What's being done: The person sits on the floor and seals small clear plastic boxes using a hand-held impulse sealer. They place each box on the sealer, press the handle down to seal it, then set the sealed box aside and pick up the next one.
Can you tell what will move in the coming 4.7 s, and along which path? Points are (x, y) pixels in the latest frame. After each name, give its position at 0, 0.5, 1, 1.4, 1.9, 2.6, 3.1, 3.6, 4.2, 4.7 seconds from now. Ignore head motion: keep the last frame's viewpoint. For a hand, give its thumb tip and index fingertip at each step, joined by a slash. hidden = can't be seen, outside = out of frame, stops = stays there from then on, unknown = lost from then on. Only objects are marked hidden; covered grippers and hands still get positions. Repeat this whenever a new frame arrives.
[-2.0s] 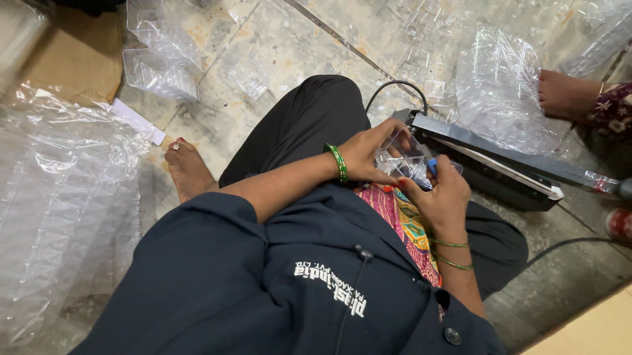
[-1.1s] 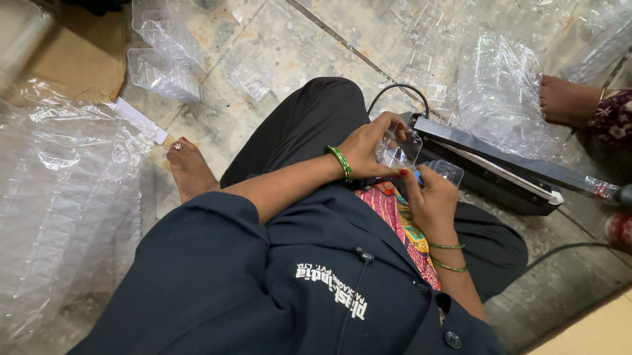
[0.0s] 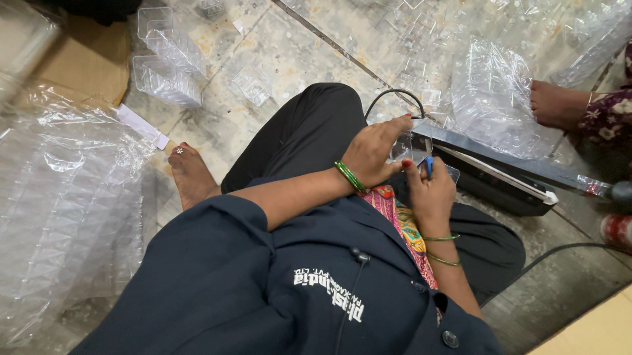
blue-handled trimming knife: (429, 163) (417, 168) (425, 164) (417, 172) (434, 164) (441, 162) (436, 161) (432, 159) (422, 162) (439, 162)
left hand: (402, 164)/(408, 124) (408, 158)/(408, 122) (407, 161)/(405, 120) (395, 166)/(399, 121) (405, 165)/(406, 123) (407, 162)/(414, 124) (406, 160)/(414, 122) (404, 155)/(412, 117) (404, 150)/(410, 115) (415, 159)/(395, 113)
right hand: (405, 160)/(424, 179) (406, 159)/(412, 176) (405, 160)/(421, 179) (402, 168)/(415, 180) (409, 169)/(430, 182) (411, 163)/(433, 177) (412, 161)/(430, 178) (412, 157)/(427, 171) (412, 156)/(409, 156) (417, 159)/(430, 175)

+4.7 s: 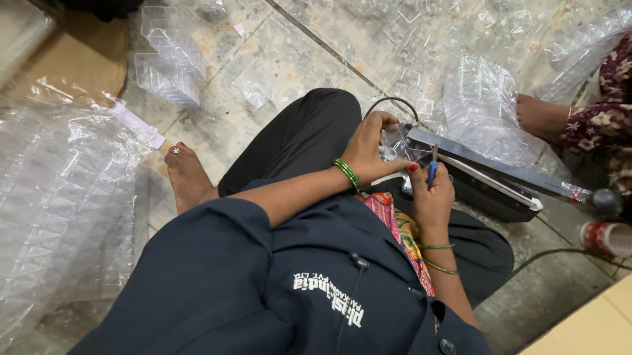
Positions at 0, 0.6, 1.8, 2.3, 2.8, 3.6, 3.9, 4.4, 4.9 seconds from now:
blue-handled trimming knife: (433, 169) (428, 168) (425, 167) (426, 167) (466, 172) (431, 181) (430, 179) (423, 189) (425, 185)
small clear plastic box: (402, 146) (404, 149) (413, 152) (413, 151) (409, 161) (400, 180) stops
left hand: (410, 165)/(392, 120) (402, 164)/(410, 121) (401, 160)/(414, 120) (402, 163)/(410, 121) (406, 176)/(399, 145) (403, 167)/(414, 172) stops
right hand: (412, 165)/(424, 181) (403, 167)/(422, 185) (410, 163)/(415, 176) (411, 163)/(416, 176) (452, 164)/(451, 173) (404, 196)/(422, 191) (398, 193)/(429, 194) (405, 186)/(418, 189) (405, 185)/(424, 192)

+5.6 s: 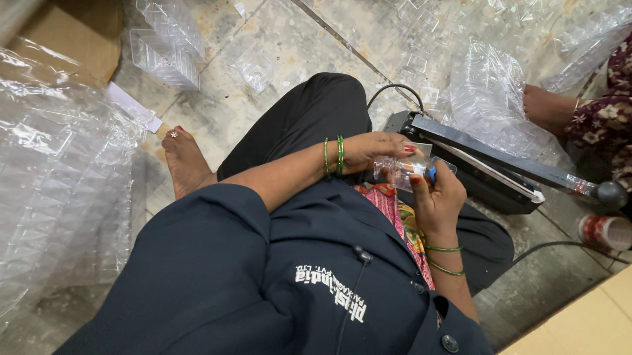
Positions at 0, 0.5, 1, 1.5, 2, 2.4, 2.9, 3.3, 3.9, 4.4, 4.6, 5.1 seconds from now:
blue-handled trimming knife: (431, 174) (428, 178) (431, 173) (430, 179) (448, 169) (435, 172) (426, 178) (439, 178) (459, 178) (467, 175) (460, 173) (468, 176)
small clear plastic box: (404, 166) (404, 164) (405, 165) (404, 164) (406, 151) (406, 164) (403, 163) (410, 162) (416, 165) (425, 175) (421, 172) (397, 164)
left hand: (411, 148)/(421, 160) (409, 146)/(419, 156) (413, 147)/(422, 164) (412, 146)/(419, 160) (397, 159)/(420, 127) (397, 179)/(421, 141) (396, 178)/(419, 140) (392, 176)/(421, 138) (391, 168)/(427, 139) (406, 154)/(423, 148) (408, 165)/(420, 153) (394, 119)/(412, 143)
right hand: (411, 172)/(431, 181) (412, 170)/(425, 180) (413, 172)/(428, 178) (412, 171)/(423, 177) (435, 172)/(436, 179) (416, 173)/(431, 183) (415, 172)/(421, 183) (468, 175)/(451, 190) (449, 172)/(441, 188) (457, 168)/(450, 178) (452, 162)/(444, 176) (458, 163)/(453, 183)

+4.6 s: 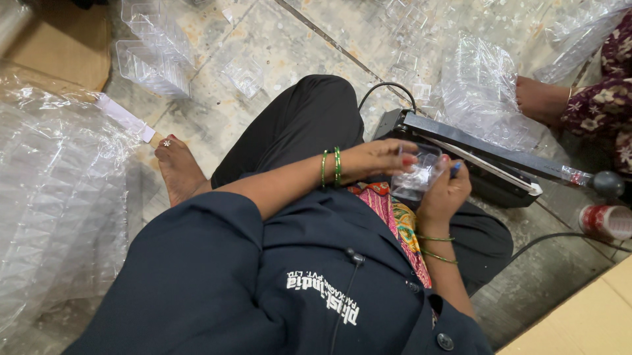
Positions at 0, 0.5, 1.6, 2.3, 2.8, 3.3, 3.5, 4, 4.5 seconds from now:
blue-handled trimming knife: (455, 169) (463, 172) (467, 167) (462, 166) (461, 166) (460, 167) (459, 167) (429, 162) (397, 167)
small clear plastic box: (417, 170) (391, 162) (352, 97) (234, 59) (241, 68) stops
left hand: (403, 163)/(415, 150) (386, 118)/(405, 141) (348, 61)/(359, 71) (229, 24)/(239, 31) (223, 25)/(232, 39) (229, 44)/(229, 51) (233, 54)/(227, 59) (301, 29)/(277, 10) (397, 70)/(386, 44)
right hand: (447, 158)/(439, 172) (452, 159)/(448, 179) (456, 153)/(456, 167) (451, 152)/(452, 166) (449, 151)/(449, 167) (448, 152)/(447, 169) (447, 153)/(448, 169) (415, 159)/(418, 166) (395, 173)/(392, 181)

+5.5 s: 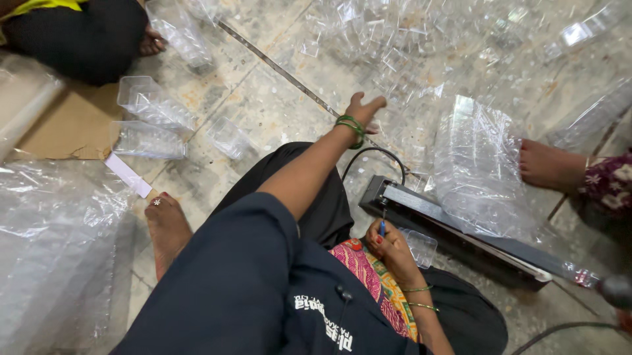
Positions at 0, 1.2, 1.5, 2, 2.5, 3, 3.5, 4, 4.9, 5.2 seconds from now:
blue-handled trimming knife: (382, 226) (446, 241) (433, 238) (405, 242) (402, 249) (404, 246) (402, 249) (424, 247) (418, 251) (414, 246)
small clear plastic box: (417, 248) (401, 226) (389, 217) (374, 225) (373, 225) (371, 234) (378, 219) (390, 229) (383, 230) (379, 230)
left hand: (387, 102)/(363, 93) (388, 207)/(390, 214) (380, 191)/(378, 198) (378, 186)/(358, 227) (377, 186)/(358, 227) (380, 194)/(360, 234) (377, 180)/(368, 222) (383, 217)/(396, 211) (369, 241)/(384, 210) (368, 250)/(389, 209)
right hand: (377, 239)/(375, 240) (428, 226)/(429, 228) (415, 229)/(416, 231) (370, 260)/(402, 253) (375, 250)/(403, 257) (365, 259)/(410, 255) (385, 245)/(399, 245) (390, 259)/(425, 258) (396, 246)/(412, 255) (384, 258)/(413, 256)

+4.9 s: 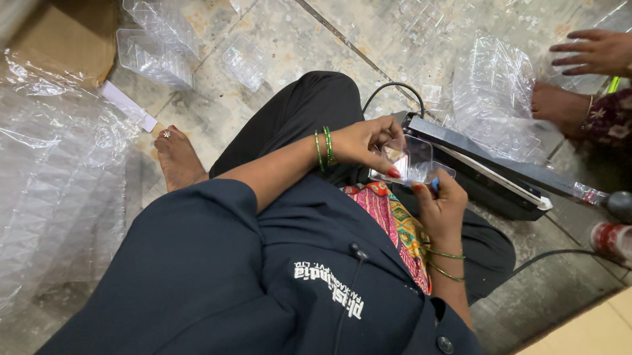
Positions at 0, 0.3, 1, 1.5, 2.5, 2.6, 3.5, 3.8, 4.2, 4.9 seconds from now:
left hand: (391, 172)/(403, 144) (388, 182)/(409, 143) (388, 184)/(406, 138) (395, 184)/(410, 138) (404, 174)/(405, 126) (404, 174)/(405, 126) (395, 185)/(407, 137) (398, 188)/(413, 138) (398, 188)/(408, 136) (401, 179)/(403, 129)
right hand: (413, 179)/(427, 188) (404, 189)/(429, 189) (398, 186)/(438, 184) (395, 184)/(439, 184) (409, 171)/(422, 181) (411, 171)/(418, 176) (425, 177)/(419, 179) (422, 180)/(432, 185) (400, 185)/(435, 184) (407, 176)/(430, 186)

